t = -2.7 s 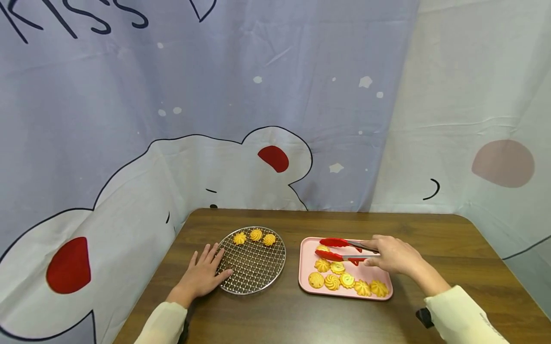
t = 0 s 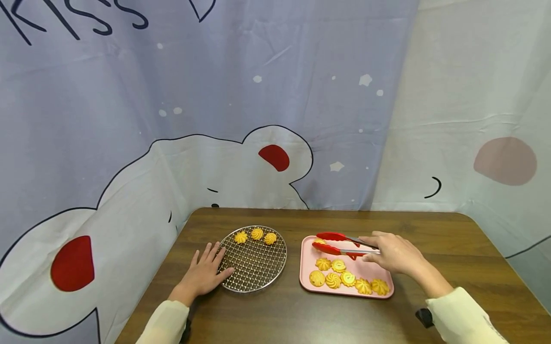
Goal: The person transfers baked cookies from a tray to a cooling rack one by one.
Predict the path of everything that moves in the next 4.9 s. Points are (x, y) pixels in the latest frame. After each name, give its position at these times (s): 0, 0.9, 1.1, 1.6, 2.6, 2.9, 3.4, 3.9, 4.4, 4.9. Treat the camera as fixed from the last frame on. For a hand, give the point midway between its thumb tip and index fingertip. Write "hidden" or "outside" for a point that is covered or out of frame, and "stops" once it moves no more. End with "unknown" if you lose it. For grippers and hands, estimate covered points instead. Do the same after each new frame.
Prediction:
red-tipped metal tongs: (346, 245) (331, 241) (328, 241) (321, 240) (306, 242) (304, 243) (302, 244) (301, 245) (303, 244) (315, 243)
pale swirled butter cookie: (320, 242) (304, 241) (301, 240) (295, 240) (282, 243) (281, 245) (279, 246) stops
right hand: (355, 249) (340, 244) (337, 243) (330, 243) (316, 243) (313, 243) (310, 244) (309, 245) (312, 243) (324, 243)

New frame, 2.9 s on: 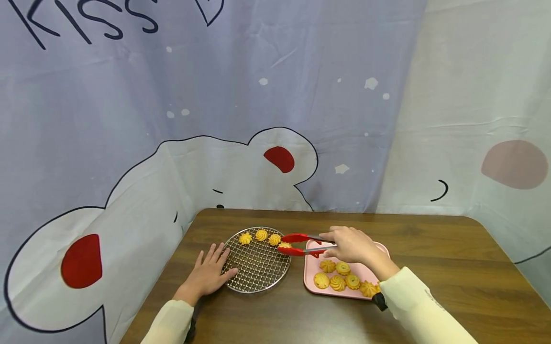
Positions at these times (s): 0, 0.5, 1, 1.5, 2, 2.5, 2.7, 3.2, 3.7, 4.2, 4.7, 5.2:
red-tipped metal tongs: (308, 245) (306, 246) (305, 247) (307, 246) (319, 245) (332, 245) (337, 246) (348, 250) (352, 256) (355, 260) stops
right hand: (317, 245) (314, 246) (314, 247) (317, 245) (329, 245) (341, 246) (346, 248) (358, 253) (364, 258) (367, 264) stops

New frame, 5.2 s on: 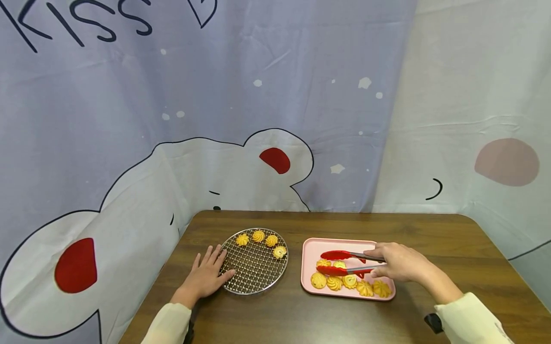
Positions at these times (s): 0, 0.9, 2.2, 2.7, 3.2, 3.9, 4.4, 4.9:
red-tipped metal tongs: (350, 263) (345, 255) (310, 249) (297, 247) (286, 246) (275, 243) stops
golden ridged butter cookie: (324, 265) (318, 256) (285, 251) (272, 251) (263, 251) (253, 247) (251, 247) (255, 251)
right hand: (361, 265) (354, 256) (321, 247) (308, 245) (296, 244) (284, 242) stops

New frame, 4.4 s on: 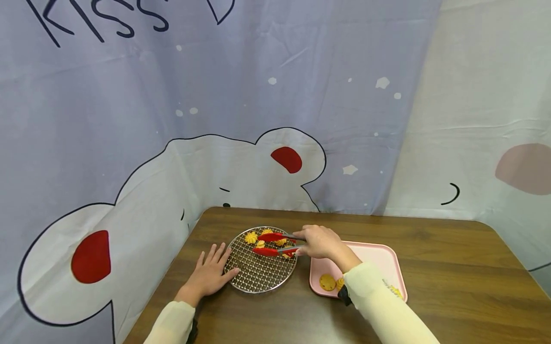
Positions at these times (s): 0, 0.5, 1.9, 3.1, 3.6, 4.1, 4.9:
red-tipped metal tongs: (282, 244) (282, 244) (351, 256) (381, 271) (381, 272) (379, 271) (376, 270)
right hand: (291, 243) (291, 244) (360, 258) (393, 275) (393, 277) (390, 277) (386, 274)

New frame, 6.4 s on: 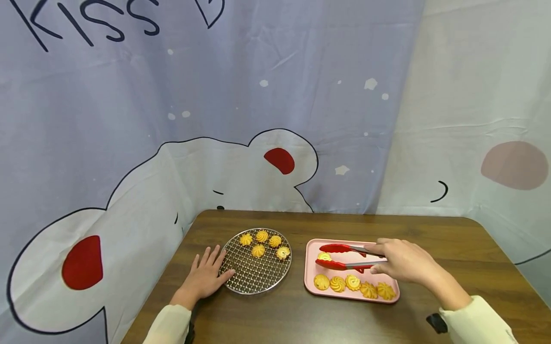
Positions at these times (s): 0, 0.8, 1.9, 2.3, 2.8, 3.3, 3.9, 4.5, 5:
red-tipped metal tongs: (350, 257) (327, 251) (289, 247) (276, 246) (263, 245) (257, 246) (255, 248) (268, 247) (288, 247)
pale swirled butter cookie: (324, 257) (301, 252) (265, 252) (254, 249) (242, 249) (237, 249) stops
right hand: (361, 259) (337, 253) (299, 247) (286, 246) (273, 246) (265, 246) (264, 247) (278, 246) (299, 246)

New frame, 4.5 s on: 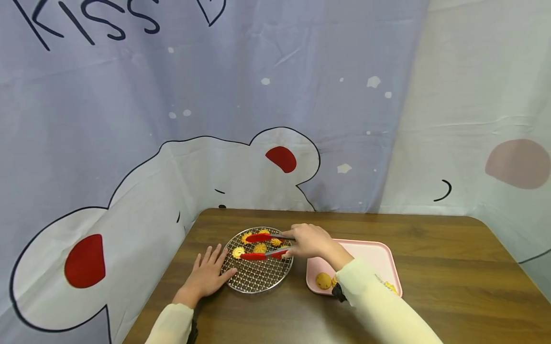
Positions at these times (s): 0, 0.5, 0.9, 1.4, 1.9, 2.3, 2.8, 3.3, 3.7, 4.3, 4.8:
red-tipped metal tongs: (269, 246) (290, 246) (305, 247) (322, 249) (337, 255) (343, 265) (348, 274) stops
right hand: (279, 245) (301, 245) (317, 247) (335, 250) (347, 256) (355, 266) (360, 275) stops

